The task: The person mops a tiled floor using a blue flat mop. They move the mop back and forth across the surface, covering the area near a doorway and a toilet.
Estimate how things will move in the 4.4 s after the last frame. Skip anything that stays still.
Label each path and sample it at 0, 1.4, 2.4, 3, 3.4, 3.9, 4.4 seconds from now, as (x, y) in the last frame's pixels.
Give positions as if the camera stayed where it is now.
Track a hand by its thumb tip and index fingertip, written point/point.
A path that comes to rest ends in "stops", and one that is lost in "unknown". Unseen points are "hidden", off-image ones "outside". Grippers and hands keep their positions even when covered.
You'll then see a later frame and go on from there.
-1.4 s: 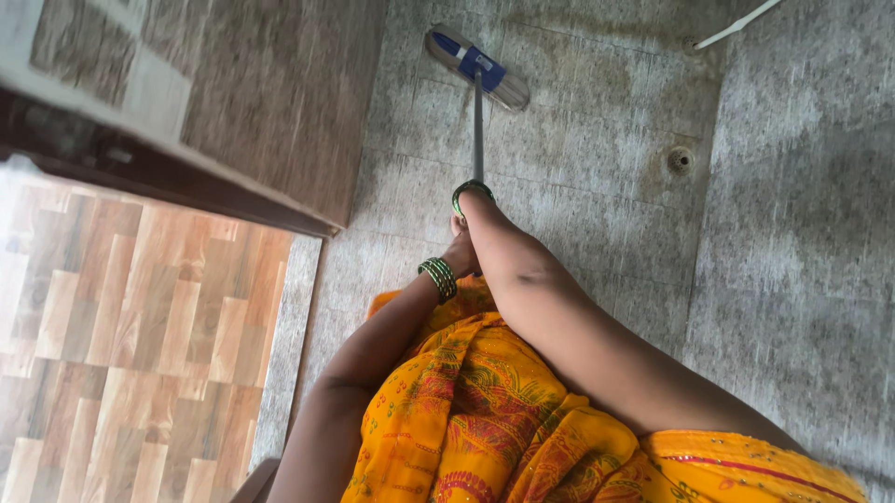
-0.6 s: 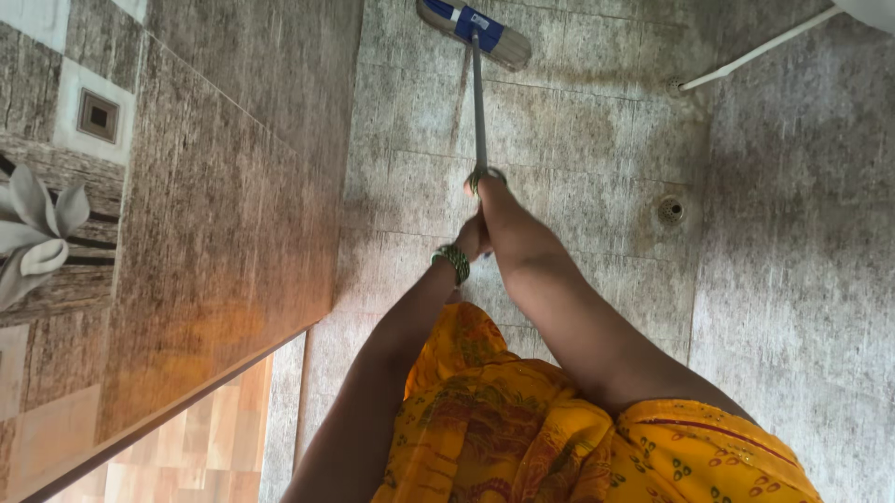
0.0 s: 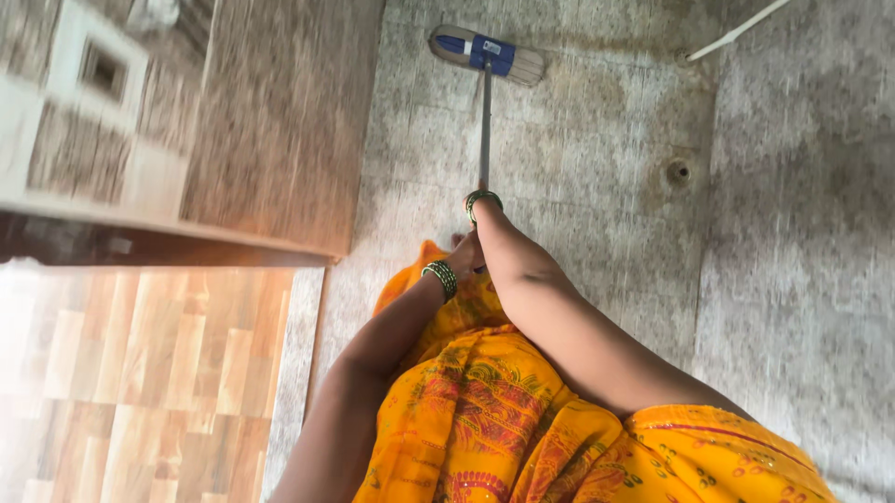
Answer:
blue flat mop with grey handle: (485, 129) (521, 43) (506, 174) (512, 162) (546, 85) (580, 53) (568, 134)
left hand: (500, 251)/(494, 241) (524, 131)/(531, 138) (501, 290)/(491, 286) (509, 277)/(500, 274) (527, 206)/(519, 186) (580, 183)/(558, 148) (560, 263)/(540, 242)
right hand: (469, 206)/(480, 202) (504, 119)/(510, 123) (484, 232)/(487, 238) (493, 213)/(490, 226) (520, 158)/(532, 149) (561, 139)/(571, 118) (535, 211)/(557, 191)

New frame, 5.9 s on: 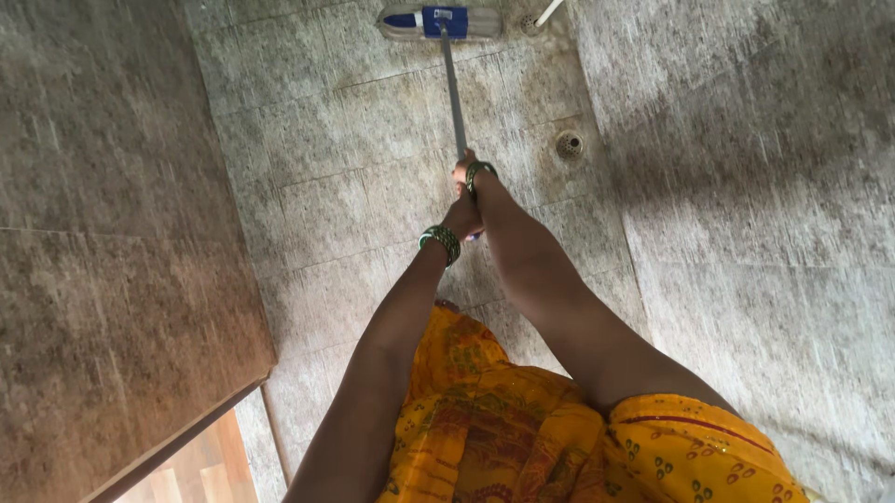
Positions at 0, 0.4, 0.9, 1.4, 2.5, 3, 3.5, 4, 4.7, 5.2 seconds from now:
blue flat mop with grey handle: (454, 95) (456, 113) (460, 212) (460, 260) (501, 138) (492, 234) (487, 288) (508, 243) (523, 221) (489, 337)
left hand: (494, 212)/(457, 180) (494, 264)/(455, 227) (481, 344)/(460, 305) (473, 380)/(461, 352) (517, 274)/(498, 251) (491, 375)/(480, 345) (484, 417)/(474, 399) (492, 366)/(505, 360) (527, 370)/(516, 347) (467, 481)/(455, 445)
right hand: (455, 170)/(472, 139) (452, 212)/(468, 184) (450, 274)/(454, 264) (444, 317)/(454, 301) (486, 219)/(505, 194) (468, 303)/(492, 279) (465, 345)/(485, 326) (490, 331)/(509, 302) (498, 303)/(524, 280) (456, 393)/(476, 374)

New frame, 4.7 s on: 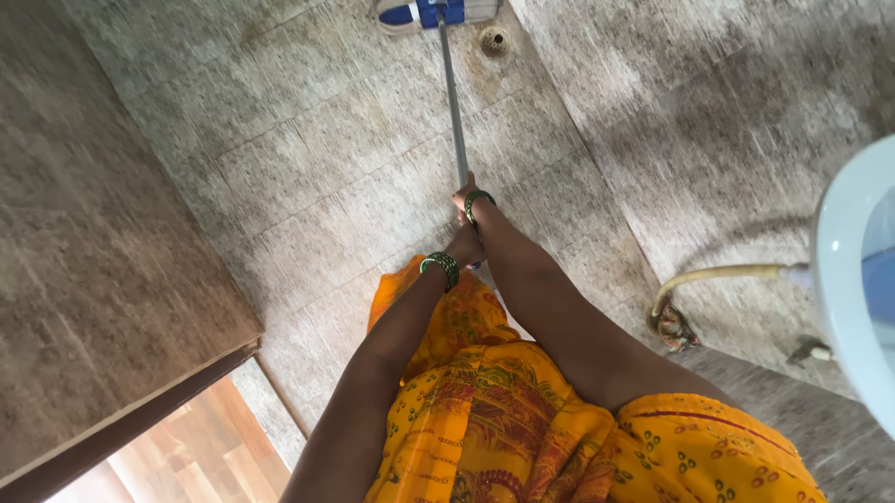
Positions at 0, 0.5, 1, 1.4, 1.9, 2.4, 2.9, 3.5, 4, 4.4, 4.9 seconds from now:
blue flat mop with grey handle: (453, 98) (448, 218) (449, 247) (474, 188) (474, 167) (450, 266) (433, 304) (452, 184) (442, 195) (422, 276) (398, 302)
left hand: (496, 244)/(481, 229) (463, 360)/(445, 334) (453, 387)/(444, 380) (497, 337)/(486, 331) (485, 315)/(465, 283) (460, 405)/(436, 381) (437, 446)/(423, 424) (485, 309)/(458, 286) (462, 333)/(449, 310) (450, 434)/(427, 399) (425, 470)/(399, 434)
right hand: (454, 194)/(475, 166) (436, 290)/(452, 270) (440, 297)/(456, 284) (473, 273)/(488, 252) (458, 268)/(480, 237) (426, 335)/(451, 312) (413, 371)/(414, 336) (451, 264)/(472, 233) (436, 279)/(457, 245) (422, 330)/(439, 297) (400, 358)/(412, 318)

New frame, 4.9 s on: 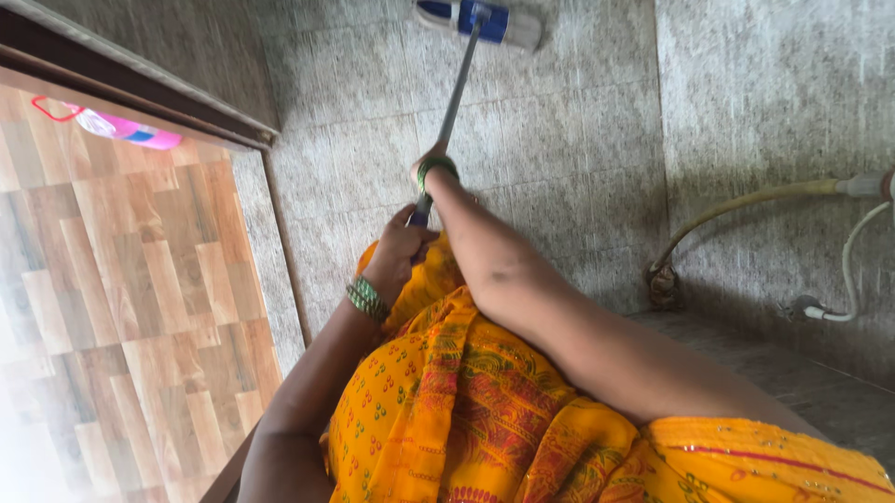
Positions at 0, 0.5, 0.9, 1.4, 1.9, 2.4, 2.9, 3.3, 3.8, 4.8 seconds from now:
blue flat mop with grey handle: (460, 84) (502, 0) outside (457, 93) (435, 107) (442, 4) outside (428, 61) (409, 124) outside
left hand: (436, 236)/(417, 204) (510, 120)/(491, 103) (515, 117)/(496, 94) (471, 210)/(457, 180) (469, 216)/(459, 195) (481, 121)/(467, 99) (500, 124)/(470, 102) (484, 178)/(471, 160) (468, 227)/(454, 202) (431, 76)/(404, 66)
right hand: (425, 174)/(451, 141) (476, 91)/(499, 56) (496, 86)/(509, 48) (451, 162)/(468, 123) (448, 176)/(456, 133) (451, 96)/(461, 55) (464, 95)/(471, 49) (454, 150)/(456, 104) (436, 184)/(439, 142) (407, 67)/(403, 10)

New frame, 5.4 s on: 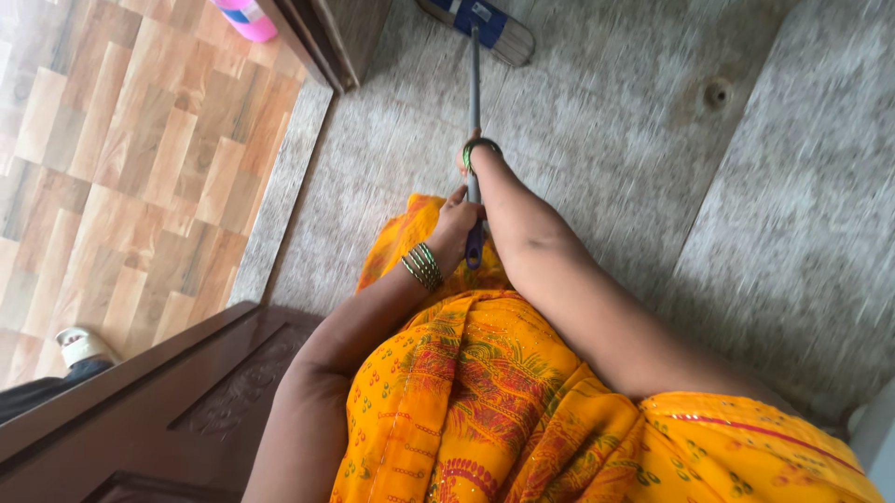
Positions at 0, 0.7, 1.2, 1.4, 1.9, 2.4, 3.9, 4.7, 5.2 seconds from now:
blue flat mop with grey handle: (474, 87) (468, 83) outside outside (493, 10) (476, 104) outside (502, 126) (545, 78)
left hand: (481, 210)/(467, 184) (478, 202)/(465, 178) (520, 81)/(506, 62) (521, 101)/(499, 71) (502, 163)/(482, 132) (461, 221)/(447, 190) (526, 132)/(507, 100) (469, 241)/(468, 211) (520, 196)/(511, 165)
right hand: (465, 170)/(479, 126) (461, 165)/(479, 124) (489, 65)/(507, 22) (490, 75)/(507, 28) (477, 118)/(498, 73) (454, 171)/(480, 140) (506, 93)/(532, 60) (468, 183)/(500, 158) (504, 149)/(535, 121)

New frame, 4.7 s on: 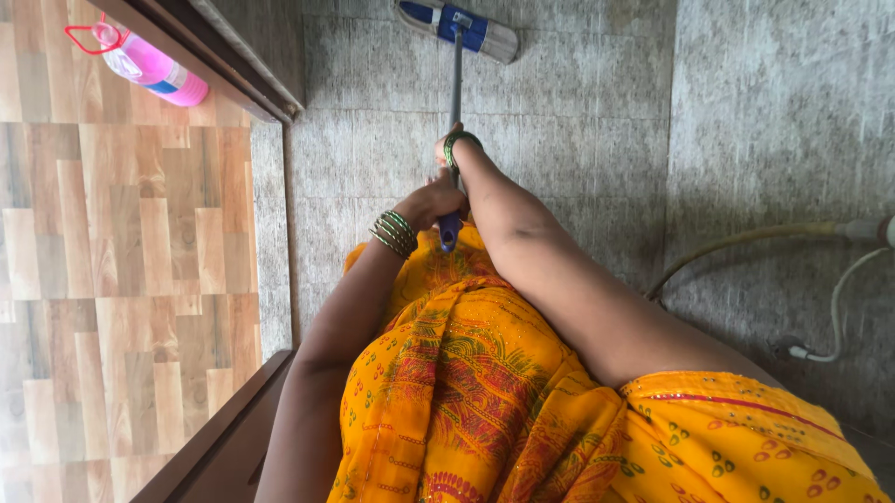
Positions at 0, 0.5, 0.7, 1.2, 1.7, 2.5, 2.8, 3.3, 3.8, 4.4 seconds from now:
blue flat mop with grey handle: (456, 87) (478, 24) outside outside outside (470, 65) (473, 53) outside outside (499, 43)
left hand: (467, 203)/(455, 178) (499, 144)/(478, 120) (513, 116)/(484, 90) (500, 46)/(481, 23) (491, 25)/(500, 44) (429, 185)/(433, 161) (428, 182)/(424, 140) (476, 71)/(474, 38) (484, 68)/(486, 40) (434, 171)/(435, 134)
right hand: (445, 157)/(466, 122) (466, 111)/(485, 73) (478, 95)/(494, 51) (469, 37)/outside (476, 29)/outside (426, 138)/(455, 117) (429, 133)/(458, 113) (468, 46)/(500, 35) (475, 45)/(506, 32) (442, 121)/(475, 109)

